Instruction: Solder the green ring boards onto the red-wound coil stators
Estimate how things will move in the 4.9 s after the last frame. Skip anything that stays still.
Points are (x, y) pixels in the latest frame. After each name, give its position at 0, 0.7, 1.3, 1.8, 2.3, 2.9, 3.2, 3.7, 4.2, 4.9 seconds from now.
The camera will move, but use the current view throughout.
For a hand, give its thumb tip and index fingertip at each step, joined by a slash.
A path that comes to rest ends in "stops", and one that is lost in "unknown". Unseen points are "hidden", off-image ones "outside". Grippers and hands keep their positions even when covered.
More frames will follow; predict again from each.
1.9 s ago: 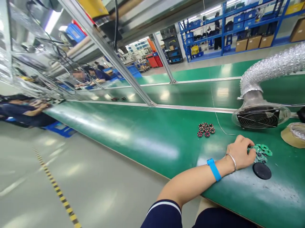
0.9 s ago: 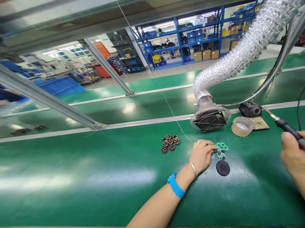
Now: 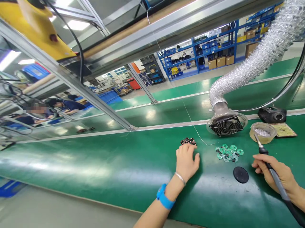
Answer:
soldering iron: (272, 172) (266, 176) (257, 173) (254, 175) (266, 171) (250, 173) (251, 173) (265, 176) (256, 168) (253, 170)
red-wound coil stator: (191, 152) (194, 156) (240, 171) (241, 171) (240, 169) (240, 170) (241, 171) (241, 168) (241, 167) (242, 170)
green ring board: hidden hidden hidden hidden hidden hidden hidden (224, 155) (234, 160) (237, 169)
left hand: (198, 155)/(199, 149) (191, 160)/(198, 154) (242, 176)/(244, 169) (237, 173)/(240, 174) (234, 171)/(238, 168) (234, 173)/(236, 169) (226, 163)/(229, 163) (223, 153)/(225, 155) (229, 161)/(235, 162) (232, 165)/(232, 172)
right hand: (258, 162)/(252, 157) (252, 168)/(247, 165) (255, 173)/(245, 168) (247, 174)/(242, 170) (250, 172)/(250, 168) (245, 176)/(237, 166) (245, 176)/(238, 167) (252, 177)/(250, 177) (242, 169)/(240, 157) (241, 174)/(237, 165)

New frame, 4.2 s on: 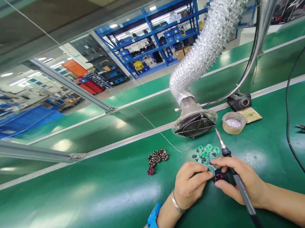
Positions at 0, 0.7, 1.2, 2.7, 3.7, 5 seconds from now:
soldering iron: (235, 175) (232, 180) (236, 191) (233, 185) (234, 181) hidden
green ring board: (211, 170) (216, 182) (216, 181) (218, 181) (220, 180) (220, 179)
left hand: (206, 173)/(212, 174) (210, 176)/(211, 185) (214, 175)/(216, 184) (210, 187)/(213, 190) (212, 191)/(214, 194) (212, 183)/(216, 186)
right hand: (221, 180)/(216, 167) (221, 187)/(214, 180) (227, 188)/(215, 189) (224, 182)/(215, 182) (227, 182)/(217, 180) unknown

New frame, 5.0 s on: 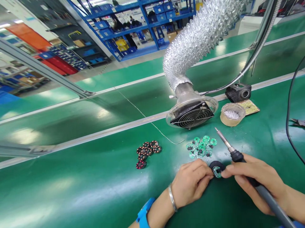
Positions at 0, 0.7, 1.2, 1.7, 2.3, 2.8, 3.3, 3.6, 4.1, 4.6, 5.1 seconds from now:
soldering iron: hidden (255, 199) (252, 198) (253, 185) (231, 180) (233, 183) (233, 186) (233, 186) (257, 187) (254, 188) (255, 182)

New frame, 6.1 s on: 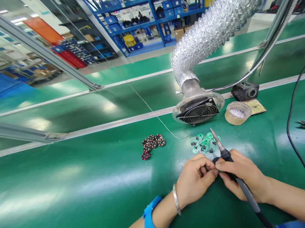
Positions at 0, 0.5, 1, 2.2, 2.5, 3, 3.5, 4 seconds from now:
soldering iron: (235, 174) (235, 179) (260, 182) (259, 181) (242, 174) (246, 174) (239, 176) (242, 174)
left hand: (217, 172)/(216, 176) (213, 171)/(213, 175) (212, 172)/(212, 176) (211, 172)/(212, 176) (211, 171)/(213, 176) (217, 171)/(220, 169) (212, 172)/(218, 169) (223, 175)/(222, 176)
right hand: (225, 171)/(216, 169) (226, 174)/(216, 173) (252, 183)/(236, 170) (255, 186)/(240, 176) (229, 170)/(221, 164) (231, 170)/(223, 163) (225, 171)/(217, 167) (229, 172)/(221, 163)

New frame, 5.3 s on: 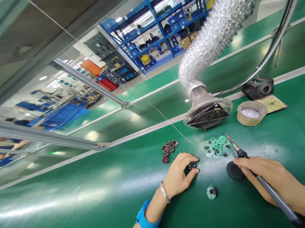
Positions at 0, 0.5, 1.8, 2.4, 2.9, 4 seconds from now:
soldering iron: (256, 176) (258, 170) (251, 170) (254, 172) (253, 174) (259, 175)
red-wound coil stator: (192, 165) (234, 169) (235, 169) (235, 170) hidden (237, 173)
green ring board: hidden hidden hidden (215, 149) (223, 156) (234, 161)
left hand: (196, 169)/(197, 162) (246, 176)/(235, 171) (226, 173)/(230, 182) (218, 151)/(218, 145) (221, 157)/(219, 156) (231, 160)/(229, 167)
right hand: (246, 170)/(235, 165) (247, 164)/(236, 161) (243, 172)/(233, 164) (240, 173)/(236, 167) (234, 165)/(231, 160) (244, 169)/(235, 168)

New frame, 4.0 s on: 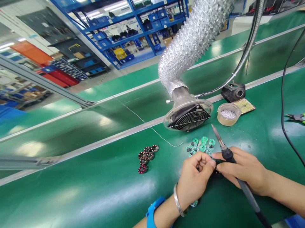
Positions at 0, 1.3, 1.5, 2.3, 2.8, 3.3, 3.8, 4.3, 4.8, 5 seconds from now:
soldering iron: (237, 172) (232, 171) (230, 169) (235, 179) (257, 192) (255, 194) (247, 176) (234, 174) (234, 180) (233, 180)
green ring board: (216, 161) (217, 171) (216, 170) (216, 167) (217, 169) stops
black round holder disc: (218, 171) (218, 171) (218, 171) (215, 167) (216, 169) (216, 168) (216, 168) (216, 171) (215, 166) (214, 166)
left hand: (213, 161)/(211, 168) (211, 171)/(212, 174) (210, 172)/(211, 174) (210, 171)/(210, 175) (210, 173)/(212, 177) (211, 173)/(213, 176) (209, 173)/(213, 176) (211, 174)/(217, 177) (215, 175)/(211, 175) (213, 174)/(210, 176)
right hand: (224, 168)/(216, 169) (223, 173)/(213, 169) (220, 172)/(211, 169) (224, 178)/(214, 177) (249, 186)/(233, 181) (245, 189)/(233, 188) (237, 178)/(224, 167) (224, 167)/(211, 164) (227, 174)/(212, 172) (225, 175)/(210, 172)

